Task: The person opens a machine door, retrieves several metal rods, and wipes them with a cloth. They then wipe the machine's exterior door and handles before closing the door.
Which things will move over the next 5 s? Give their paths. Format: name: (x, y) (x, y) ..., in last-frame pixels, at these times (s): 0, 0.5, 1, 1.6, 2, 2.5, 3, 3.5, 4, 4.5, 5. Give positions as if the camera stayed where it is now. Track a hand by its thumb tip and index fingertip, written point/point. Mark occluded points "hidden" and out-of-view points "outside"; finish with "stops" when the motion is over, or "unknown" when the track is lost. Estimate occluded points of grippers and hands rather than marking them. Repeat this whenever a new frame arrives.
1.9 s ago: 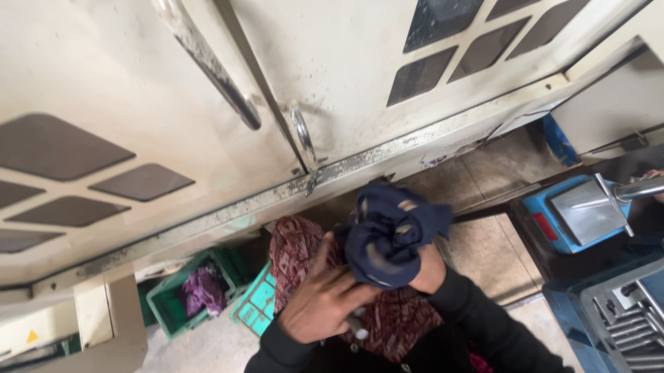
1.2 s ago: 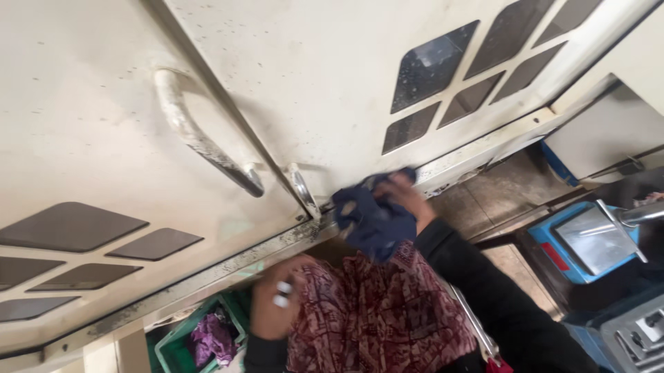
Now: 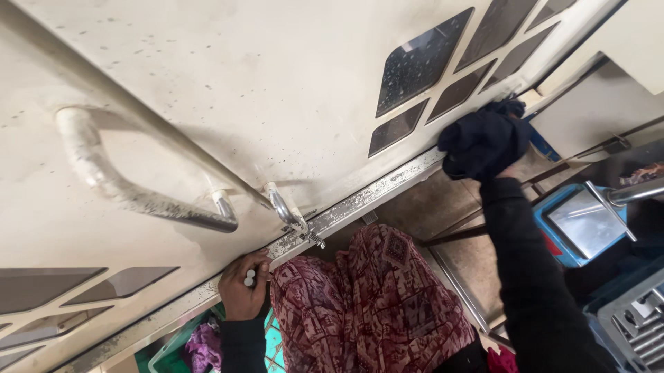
navy blue cloth: (483, 142) (337, 249) (343, 201) (291, 171) (382, 186) (305, 298) (403, 184) (462, 143) (356, 199) (344, 200) (352, 258)
pair of steel rods: (250, 278) (251, 267) (254, 267) (255, 267) (254, 269) (253, 268) (254, 270) (249, 276) (250, 267) (254, 266) (299, 327)
left hand: (265, 261)/(265, 261) (266, 254)/(266, 251) (269, 250)/(267, 248) (270, 249)/(264, 247) (268, 252)/(267, 250) (266, 254)/(265, 251) (267, 255)/(267, 254) (262, 258)/(264, 258) (266, 251)/(265, 251) (267, 247)/(268, 246) (286, 307)/(311, 278)
right hand: (477, 123)/(492, 105) (357, 234)/(344, 212) (357, 185)/(362, 159) (287, 166)/(279, 169) (401, 181)/(396, 164) (322, 290)/(316, 268) (377, 191)/(411, 173) (452, 134)/(481, 125) (336, 211)/(352, 179) (334, 207)/(327, 185) (362, 264)/(357, 230)

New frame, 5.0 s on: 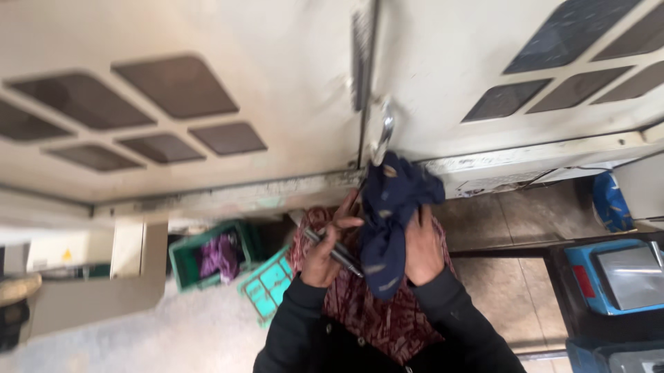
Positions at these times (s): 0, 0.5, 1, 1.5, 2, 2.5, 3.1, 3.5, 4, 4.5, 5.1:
navy blue cloth: (392, 220) (375, 218) (361, 213) (338, 153) (264, 18) (338, 183) (184, 201) (350, 174) (443, 251) (442, 277) (502, 294)
pair of steel rods: (332, 249) (327, 238) (417, 248) (406, 254) (421, 260) (412, 256) (414, 259) (405, 261) (475, 275) (416, 272) (387, 262)
left hand: (329, 226)/(356, 215) (340, 228)/(362, 212) (357, 232)/(349, 210) (360, 161)/(348, 133) (304, 62)/(284, 29) (327, 205)/(315, 180) (189, 195)/(153, 203) (354, 183)/(332, 161) (432, 257)/(440, 250) (418, 251)/(435, 272) (386, 234)/(398, 261)
right hand: (398, 229)/(408, 196) (377, 272)/(370, 245) (416, 238)/(413, 238) (406, 239)/(401, 238) (415, 248)/(413, 247) (404, 246)/(401, 241) (408, 243)/(405, 241) (398, 246)/(394, 242) (447, 272)/(463, 251) (441, 298)/(458, 263) (526, 310)/(542, 292)

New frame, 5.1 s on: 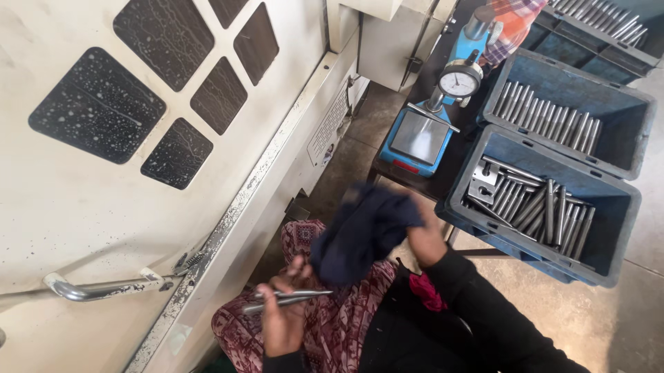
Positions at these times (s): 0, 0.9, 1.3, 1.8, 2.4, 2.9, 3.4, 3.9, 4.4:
navy blue cloth: (363, 234) (552, 77) outside outside hidden hidden hidden hidden hidden
pair of steel rods: (284, 299) (299, 304) (287, 318) (275, 312) outside (174, 354) (106, 323) (9, 278) (46, 282)
left hand: (261, 284)/(292, 288) (274, 286)/(301, 277) (261, 303)/(285, 295) (260, 300)/(265, 286) outside/(214, 371) outside outside/(90, 351) outside/(21, 229) (1, 261)/(43, 230)
right hand: (390, 221)/(384, 201) (551, 111)/(558, 82) outside (300, 268)/(287, 246) outside/(228, 369) (154, 222)/(141, 204) (9, 354)/outside outside (12, 323)/outside

